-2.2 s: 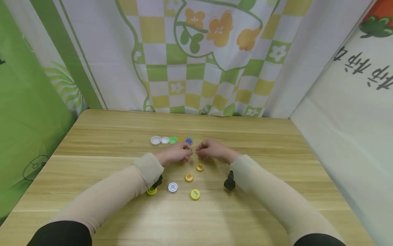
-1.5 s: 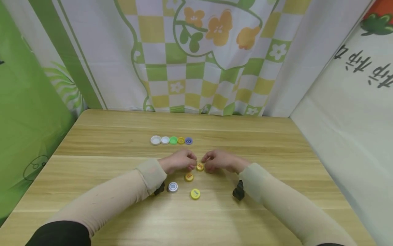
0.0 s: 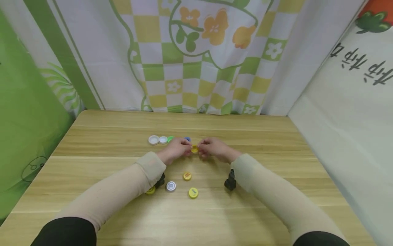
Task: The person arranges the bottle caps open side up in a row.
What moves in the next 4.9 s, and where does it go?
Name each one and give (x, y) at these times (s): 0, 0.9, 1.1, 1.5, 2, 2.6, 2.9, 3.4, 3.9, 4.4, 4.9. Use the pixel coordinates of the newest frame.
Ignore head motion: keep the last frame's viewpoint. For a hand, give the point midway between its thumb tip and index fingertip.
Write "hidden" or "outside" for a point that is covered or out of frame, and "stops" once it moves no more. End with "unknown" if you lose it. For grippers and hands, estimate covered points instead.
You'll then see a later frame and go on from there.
orange bottle cap: (195, 149) (193, 140) stops
left hand: (194, 147) (194, 135) (194, 134) (194, 133) (195, 134) (194, 134) (194, 135) (192, 139) (188, 157) (187, 168) (187, 170)
right hand: (200, 147) (201, 139) (201, 138) (201, 139) (200, 137) (200, 138) (200, 138) (202, 140) (196, 159) (195, 170) (194, 175)

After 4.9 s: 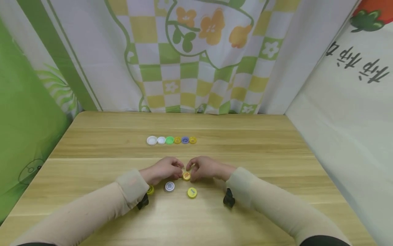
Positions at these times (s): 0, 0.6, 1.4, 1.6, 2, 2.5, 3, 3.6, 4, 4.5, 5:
orange bottle cap: (186, 176) (186, 172) (189, 153) (191, 148) (193, 146) (195, 141) (198, 139) stops
left hand: (186, 170) (187, 166) (190, 151) (192, 146) (193, 141) (195, 138) (198, 135) stops
right hand: (192, 175) (192, 173) (195, 153) (196, 148) (198, 143) (202, 139) (204, 138) stops

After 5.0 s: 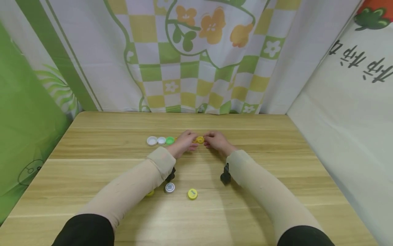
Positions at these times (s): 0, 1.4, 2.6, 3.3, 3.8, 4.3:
white bottle cap with printed top: (170, 187) (170, 187) (173, 185) (175, 162) (180, 154) (184, 149)
left hand: (200, 135) (171, 171) (174, 181) (177, 162) (181, 153) (186, 146)
right hand: (207, 137) (179, 178) (179, 186) (180, 163) (186, 151) (191, 146)

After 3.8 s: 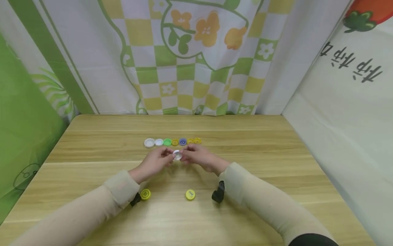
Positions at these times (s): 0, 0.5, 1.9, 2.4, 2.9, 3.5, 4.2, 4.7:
white bottle cap with printed top: (177, 155) (181, 150) (200, 138) (205, 138) stops
left hand: (178, 154) (183, 147) (200, 133) (203, 132) (204, 133) (207, 132) (204, 133) (199, 133)
right hand: (183, 152) (188, 147) (207, 137) (211, 137) stops

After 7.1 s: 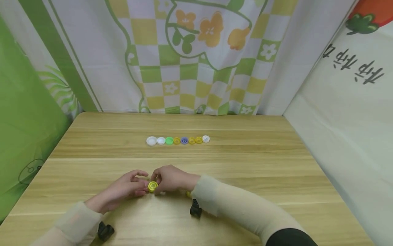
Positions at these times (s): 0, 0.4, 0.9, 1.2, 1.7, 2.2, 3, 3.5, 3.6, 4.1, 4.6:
yellow bottle cap with ring print: (152, 186) (160, 170) (171, 154) (177, 150) (182, 142) (190, 139) (202, 136) (208, 136) (208, 136) (211, 136) (213, 137)
left hand: (151, 179) (161, 169) (173, 152) (177, 148) (180, 140) (189, 136) (201, 132) (206, 130) (207, 129) (211, 128) (215, 129)
right hand: (157, 187) (164, 171) (176, 153) (181, 149) (188, 142) (196, 137) (208, 134) (213, 135) (215, 134) (219, 133) (219, 134)

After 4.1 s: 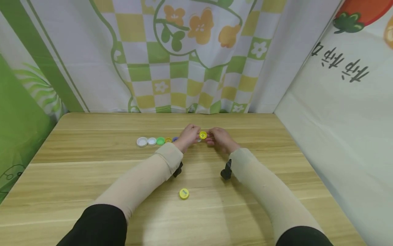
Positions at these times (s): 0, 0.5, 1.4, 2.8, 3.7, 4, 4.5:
left hand: (203, 127) (207, 128) (207, 130) (179, 157) (181, 190) (182, 190) (184, 188)
right hand: (211, 132) (211, 133) (213, 134) (196, 158) (190, 191) (188, 193) (187, 192)

